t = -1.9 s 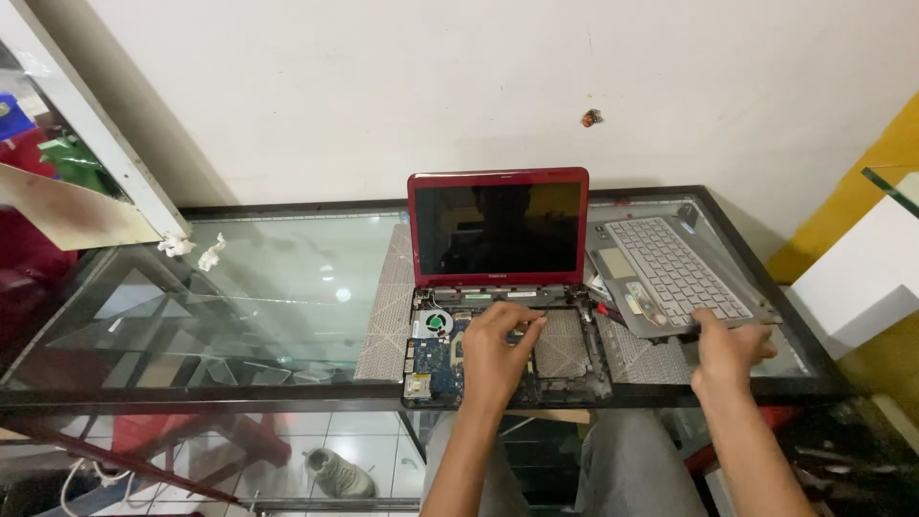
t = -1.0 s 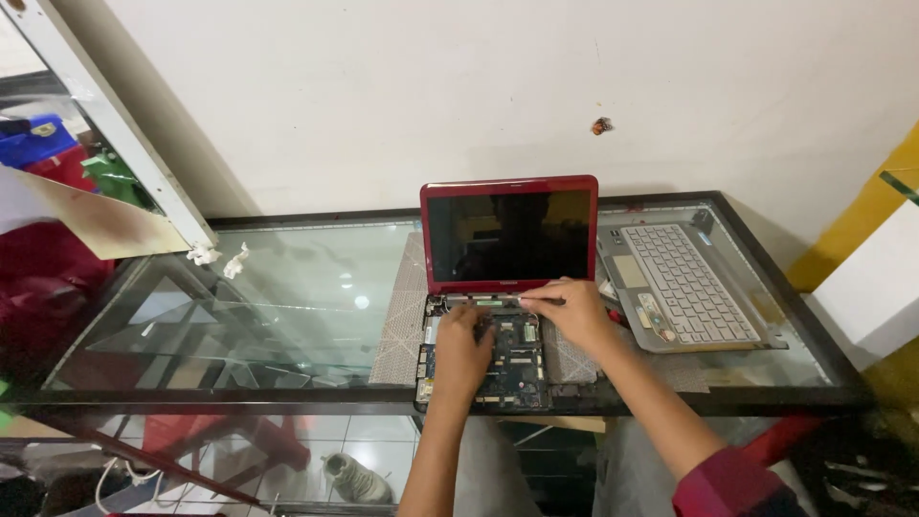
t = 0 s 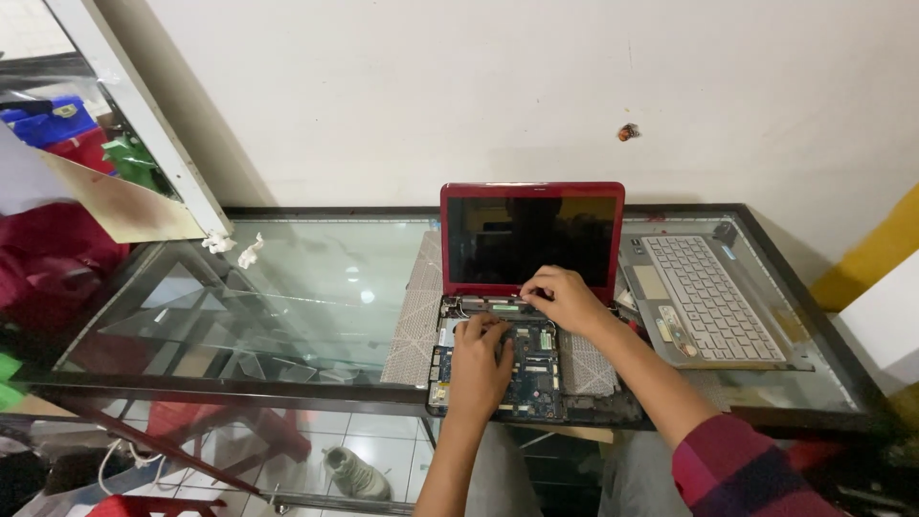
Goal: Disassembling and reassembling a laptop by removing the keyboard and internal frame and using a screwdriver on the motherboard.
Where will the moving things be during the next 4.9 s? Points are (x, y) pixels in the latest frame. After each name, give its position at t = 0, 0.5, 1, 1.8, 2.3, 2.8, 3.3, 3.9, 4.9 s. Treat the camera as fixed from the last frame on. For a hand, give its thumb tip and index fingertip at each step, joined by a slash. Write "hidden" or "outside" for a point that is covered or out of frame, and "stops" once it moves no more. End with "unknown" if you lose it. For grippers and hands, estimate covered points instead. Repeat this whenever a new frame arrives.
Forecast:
left hand: (507, 342)/(509, 330) (507, 343)/(508, 329) (508, 342)/(509, 330) (508, 343)/(509, 330) (536, 328)/(532, 311) (539, 310)/(540, 306) (508, 301)/(511, 298) (523, 307)/(529, 301) (563, 307)/(562, 307)
right hand: (528, 296)/(523, 295) (562, 302)/(559, 303) (556, 301)/(553, 303) (548, 304)/(548, 302) (559, 303)/(550, 293) (562, 304)/(556, 299) (563, 301)/(558, 298) (563, 307)/(547, 294) (580, 302)/(564, 287)

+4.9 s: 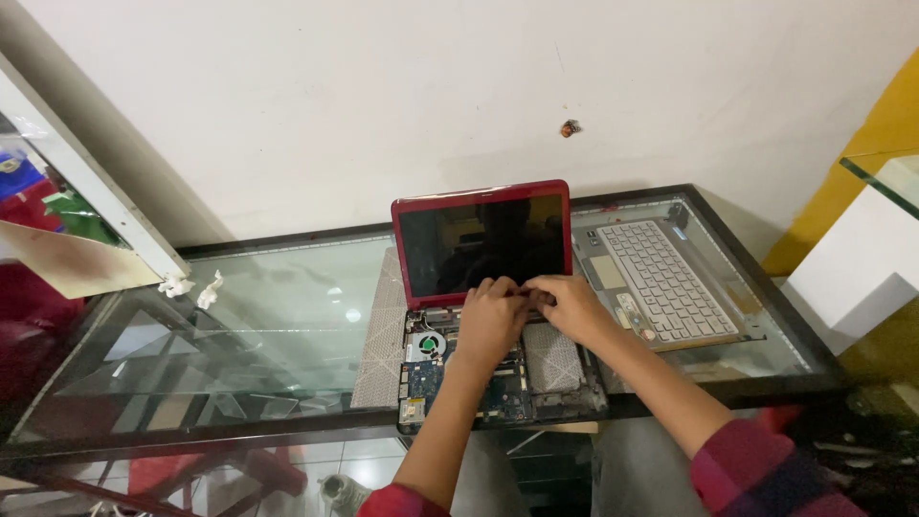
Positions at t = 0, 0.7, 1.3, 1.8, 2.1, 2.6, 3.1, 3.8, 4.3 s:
silver laptop keyboard panel: (656, 280) (656, 280) (708, 221) (504, 339) (499, 333) (488, 355) (496, 358) stops
left hand: (523, 307)/(523, 308) (534, 337)/(524, 308) (432, 354)/(394, 334) (389, 362)/(391, 339) (424, 359)/(400, 335) (433, 392)/(397, 360) (467, 421)/(398, 368) (466, 363)/(466, 337) (467, 360)/(450, 326)
right hand: (538, 301)/(523, 288) (679, 269)/(713, 265) (794, 194)/(794, 178) (504, 279)/(493, 262) (500, 271)/(485, 262) (500, 301)/(486, 292) (478, 369)/(487, 315) (484, 367)/(489, 343) (502, 354)/(501, 326)

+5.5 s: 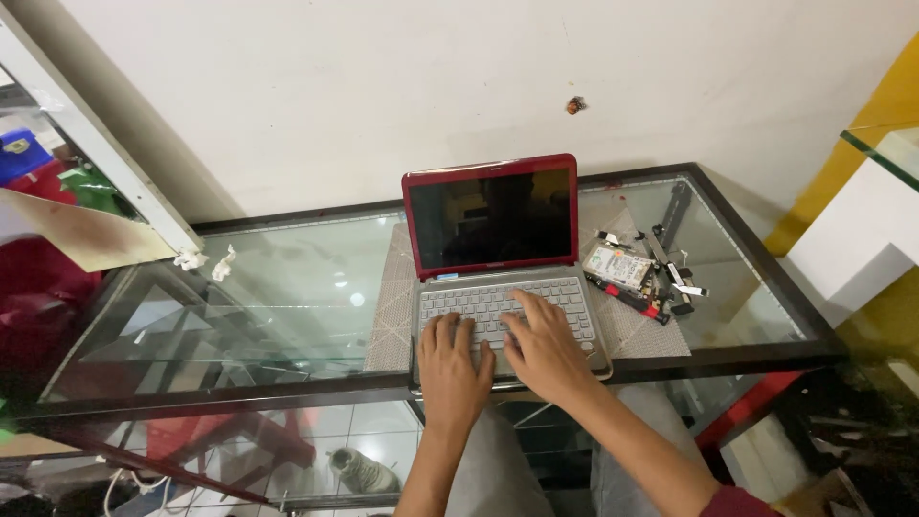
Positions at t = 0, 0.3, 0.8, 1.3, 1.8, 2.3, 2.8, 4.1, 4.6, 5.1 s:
silver laptop keyboard panel: (507, 327) (507, 327) (507, 327) (507, 327) (507, 327) (507, 327) (507, 327) (495, 293) (505, 282) (590, 247)
left hand: (483, 342)/(471, 320) (481, 347)/(474, 320) (477, 347)/(456, 324) (479, 345)/(469, 312) (476, 345)/(459, 315) (478, 349)/(470, 332) (459, 334)/(452, 315) (418, 286)/(403, 246) (434, 280)/(418, 242) (472, 306)/(442, 308)
right hand: (507, 337)/(502, 317) (505, 339)/(499, 318) (505, 341)/(500, 325) (506, 342)/(499, 325) (502, 339)/(501, 313) (512, 339)/(502, 326) (510, 337)/(500, 330) (544, 306)/(551, 279) (580, 337)/(544, 296) (578, 313)/(584, 287)

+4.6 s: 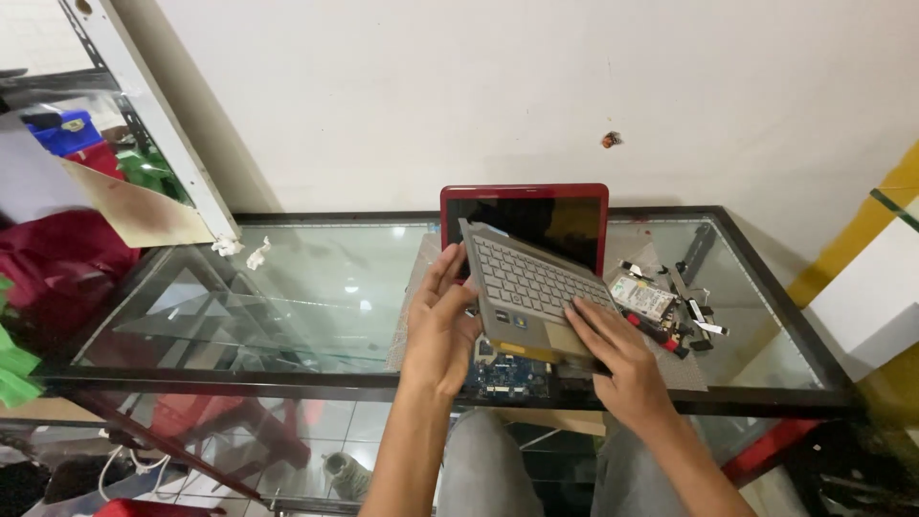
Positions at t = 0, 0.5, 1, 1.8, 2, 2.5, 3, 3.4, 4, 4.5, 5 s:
silver laptop keyboard panel: (536, 294) (621, 271) (584, 297) (617, 296) (620, 294) (513, 330) (505, 340) (508, 339) (528, 327) (521, 338) (525, 335)
left hand: (473, 284)/(459, 247) (503, 314)/(468, 315) (484, 326)/(468, 305) (504, 337)/(460, 317) (523, 332)/(536, 309) (475, 479)/(510, 424) (473, 436)/(505, 403) (464, 376)/(505, 349) (465, 327)/(438, 303) (439, 345)/(432, 331) (488, 345)/(458, 315)
right hand: (602, 357)/(572, 312) (605, 332)/(611, 308) (581, 352)/(592, 317) (598, 349)/(620, 328) (589, 349)/(604, 334) (520, 385)/(532, 319) (517, 401)/(520, 333) (522, 400)/(525, 332) (544, 372)/(504, 331) (512, 395)/(489, 348) (532, 353)/(536, 322)

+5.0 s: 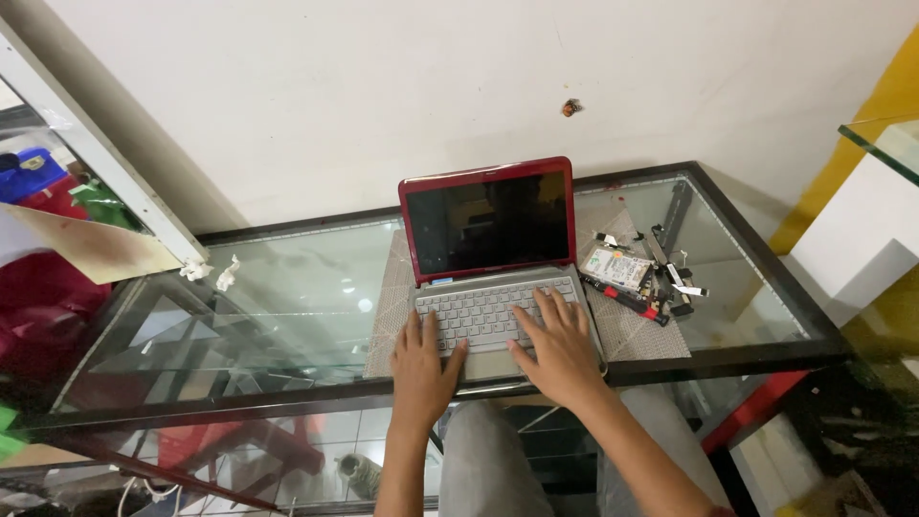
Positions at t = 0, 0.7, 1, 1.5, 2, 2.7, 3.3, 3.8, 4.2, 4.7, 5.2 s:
left hand: (466, 341)/(433, 313) (468, 337)/(466, 314) (471, 333)/(466, 317) (469, 349)/(465, 325) (470, 342)/(461, 312) (466, 346)/(463, 335) (470, 344)/(452, 320) (473, 342)/(458, 320) (469, 341)/(453, 323) (446, 318)/(432, 302) (452, 319)/(443, 303)
right hand: (511, 343)/(513, 310) (546, 318)/(553, 295) (547, 319)/(536, 285) (543, 343)/(511, 312) (521, 333)/(509, 308) (524, 338)/(515, 329) (506, 334)/(482, 306) (511, 328)/(503, 300) (513, 333)/(501, 309) (515, 341)/(503, 318) (514, 343)/(502, 318)

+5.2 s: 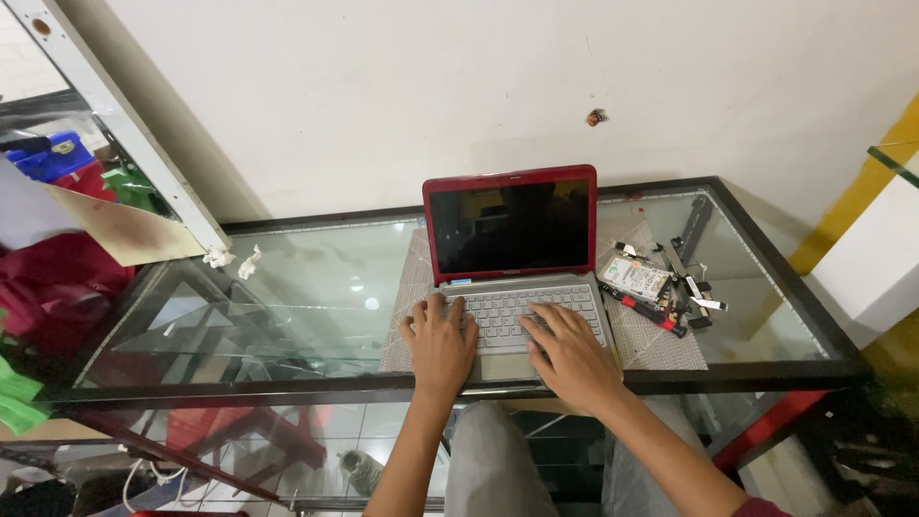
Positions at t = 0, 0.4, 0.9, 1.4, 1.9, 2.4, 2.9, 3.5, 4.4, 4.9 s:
left hand: (469, 319)/(460, 303) (475, 322)/(472, 300) (469, 323)/(459, 301) (450, 326)/(431, 290) (444, 324)/(434, 292) (440, 327)/(433, 291) (449, 315)/(437, 292) (443, 306)/(436, 287) (458, 315)/(455, 301) (449, 320)/(455, 296)
right hand: (531, 345)/(519, 321) (531, 345)/(519, 321) (531, 346)/(520, 321) (532, 345)/(522, 321) (532, 346)/(522, 322) (532, 345)/(523, 323) (533, 346)/(523, 323) (532, 344)/(523, 322) (527, 318)/(516, 303) (520, 318)/(511, 302)

